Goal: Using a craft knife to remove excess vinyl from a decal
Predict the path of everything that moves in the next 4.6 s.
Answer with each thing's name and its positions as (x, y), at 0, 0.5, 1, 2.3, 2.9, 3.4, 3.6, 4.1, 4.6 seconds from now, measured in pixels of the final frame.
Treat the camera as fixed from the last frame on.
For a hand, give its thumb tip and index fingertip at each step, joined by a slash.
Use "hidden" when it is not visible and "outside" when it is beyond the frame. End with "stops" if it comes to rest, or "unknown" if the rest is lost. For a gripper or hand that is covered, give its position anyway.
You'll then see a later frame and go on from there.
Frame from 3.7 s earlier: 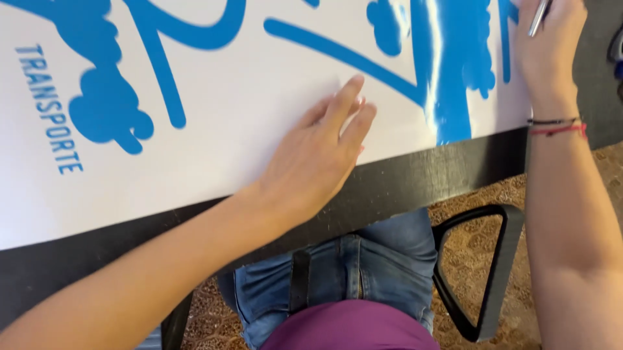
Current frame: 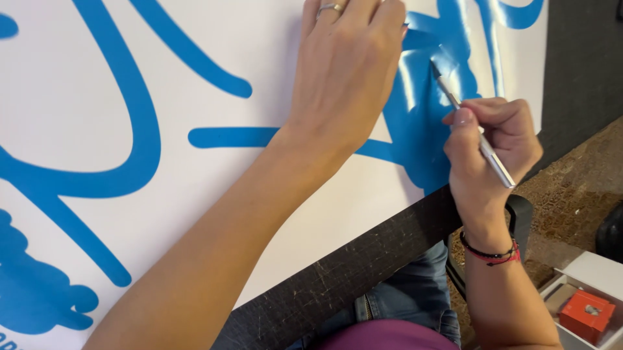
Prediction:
piece of excess blue vinyl: (421, 102) (434, 105) (433, 89) (430, 92) (438, 87) (445, 85) (438, 87) stops
left hand: (399, 17)/(393, 23) (437, 47)/(422, 51) (415, 33)/(414, 36) (414, 38)/(414, 40) (432, 43)/(431, 45) (435, 40)/(434, 44) (422, 37)/(422, 39) (420, 35)/(421, 34) (420, 34)/(418, 33)
right hand: (467, 110)/(466, 116) (460, 109)/(463, 120) (465, 110)/(470, 118) (463, 106)/(467, 115) (452, 109)/(459, 120) (450, 110)/(456, 119) (460, 111)/(468, 122) stops

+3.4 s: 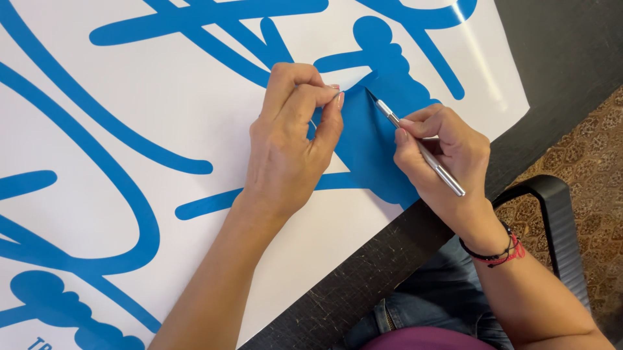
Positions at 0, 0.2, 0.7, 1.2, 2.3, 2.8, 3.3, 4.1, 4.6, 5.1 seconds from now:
piece of excess blue vinyl: (366, 124) (365, 125) (362, 124) (362, 125) (359, 127) (359, 127) (349, 139) (346, 136) (351, 134) (360, 128)
left hand: (337, 95)/(333, 102) (330, 93)/(327, 97) (329, 91)/(326, 92) (329, 90)/(324, 92) (335, 94)/(330, 99) (327, 88)/(326, 91) (314, 79)/(313, 92) (328, 82)/(323, 85) (326, 83)/(324, 82) (329, 79)/(330, 80)
right hand: (399, 132)/(405, 140) (406, 133)/(417, 141) (400, 131)/(407, 138) (402, 131)/(410, 139) (400, 132)/(408, 140) (407, 132)/(414, 126) (401, 133)/(405, 144) (401, 137)/(402, 144) (399, 135)/(401, 140) (410, 125)/(419, 135)

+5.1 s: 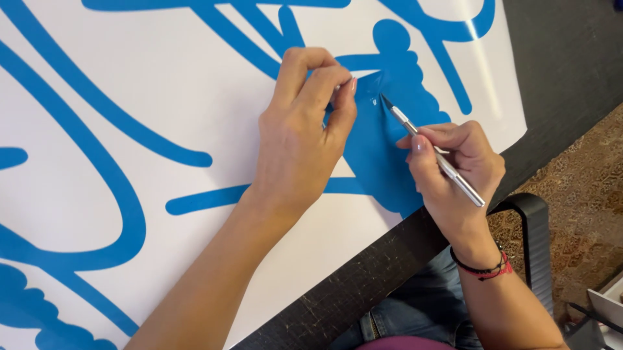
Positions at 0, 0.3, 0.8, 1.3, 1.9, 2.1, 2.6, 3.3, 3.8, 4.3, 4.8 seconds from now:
silver craft knife: (431, 150) (430, 150) (426, 155) (488, 129) (476, 14) (465, 27) (461, 28) (459, 31) (460, 30) (557, 35) (434, 179)
piece of excess blue vinyl: (375, 134) (378, 132) (383, 132) (402, 132) (407, 140) (412, 139) (415, 137) (412, 135) (401, 131) (403, 125) (378, 168)
left hand: (348, 79)/(350, 81) (351, 80)/(352, 78) (358, 84)/(358, 87) (380, 131)/(373, 133) (383, 153)/(374, 156) (381, 145)/(372, 157) (391, 148)/(379, 163) (408, 164)/(385, 178) (421, 189)/(405, 187) (384, 116)/(379, 114) (370, 118)/(372, 115)
right hand: (419, 136)/(427, 146) (416, 138)/(424, 146) (408, 142)/(421, 152) (478, 115)/(479, 122) (449, 34)/(444, 40) (431, 49)/(433, 53) (427, 53)/(428, 50) (425, 60)/(426, 55) (425, 62)/(426, 54) (523, 8)/(497, 36) (419, 156)/(432, 169)

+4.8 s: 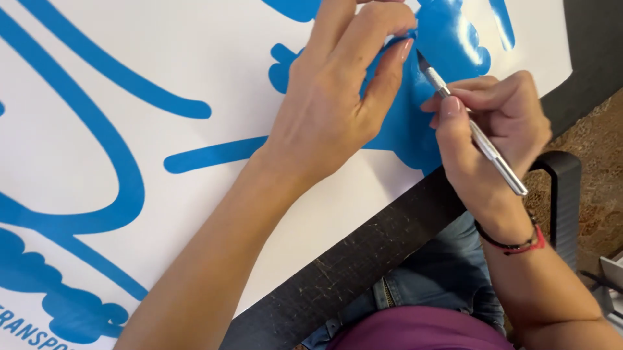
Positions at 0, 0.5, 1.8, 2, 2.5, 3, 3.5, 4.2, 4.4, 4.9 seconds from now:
silver craft knife: (471, 122) (457, 121) (452, 126) (457, 129) outside outside outside outside outside outside
piece of excess blue vinyl: (411, 102) (404, 109) (417, 94) (424, 98) (452, 96) (457, 90) stops
left hand: (403, 39)/(406, 33) (399, 41)/(409, 27) (409, 46)/(421, 42) (410, 72)/(429, 73) (401, 113)/(422, 114) (419, 113)/(427, 114) (419, 113)/(427, 118) (414, 112)/(429, 117) (407, 112)/(427, 118) (481, 146)/(465, 153)
right hand: (454, 96)/(469, 111) (433, 98)/(448, 103) (428, 104)/(441, 110) (430, 104)/(442, 108) outside/(525, 1) outside/(490, 2) outside/(518, 1) (482, 12)/(495, 10) stops

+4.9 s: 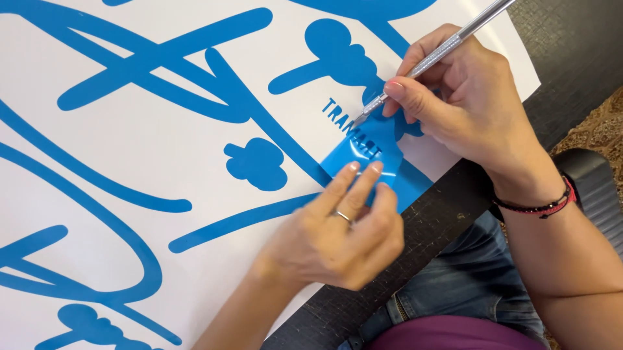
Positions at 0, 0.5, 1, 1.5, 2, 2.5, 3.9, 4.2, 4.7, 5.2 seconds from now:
silver craft knife: (433, 60) (433, 59) (457, 54) (468, 40) (426, 213) (418, 204) (411, 196) (412, 192) (421, 201) (460, 66)
piece of excess blue vinyl: (378, 165) (376, 162) (374, 167) (374, 183) (347, 159) (329, 167) (330, 186) (330, 186) (333, 193) (351, 187)
left hand: (399, 216)/(393, 219) (412, 227)/(410, 223) (401, 228)/(392, 228) (348, 182)/(333, 190) (325, 149)/(294, 129) (307, 159)/(294, 127) (310, 177)/(315, 154) (312, 177)/(313, 157) (320, 184)/(313, 164) (335, 216)/(350, 207)
right hand: (388, 85)/(404, 75) (388, 87)/(403, 74) (422, 60)/(434, 64) (458, 33)/(451, 44) (398, 194)/(415, 196) (393, 180)/(417, 192) (388, 177)/(416, 188) (390, 174)/(412, 185) (400, 177)/(422, 191) (437, 70)/(436, 77)

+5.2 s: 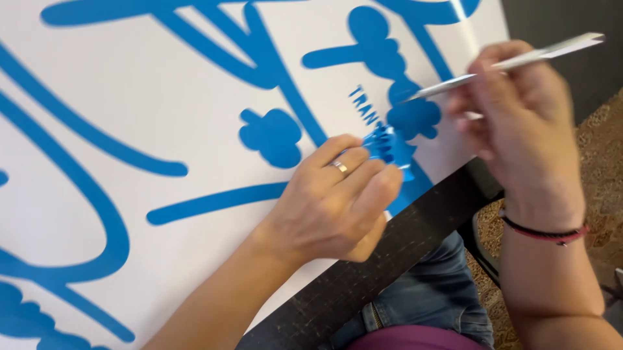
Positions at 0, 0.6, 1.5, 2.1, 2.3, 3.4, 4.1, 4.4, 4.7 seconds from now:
silver craft knife: (498, 68) (454, 72) (466, 73) (467, 71) (466, 73) (497, 85) (435, 208) (424, 198) (423, 197)
piece of excess blue vinyl: (394, 160) (411, 153) (416, 153) (412, 158) (412, 161) (414, 161) (380, 150) stops
left hand: (371, 189)/(390, 181) (385, 176)/(388, 165) (403, 189)/(406, 183) (393, 196)/(402, 192) (395, 202)/(401, 198) (390, 206)/(406, 191) (359, 140)/(338, 108) (364, 140)/(354, 116) (368, 143)/(355, 115)
right hand: (476, 69)/(472, 76) (432, 75)/(432, 84) (447, 72)/(448, 77) (441, 73)/(444, 82) (440, 75)/(443, 81) (487, 81)/(473, 92) (416, 187)/(431, 193) (404, 182)/(420, 182) (404, 182)/(417, 181)

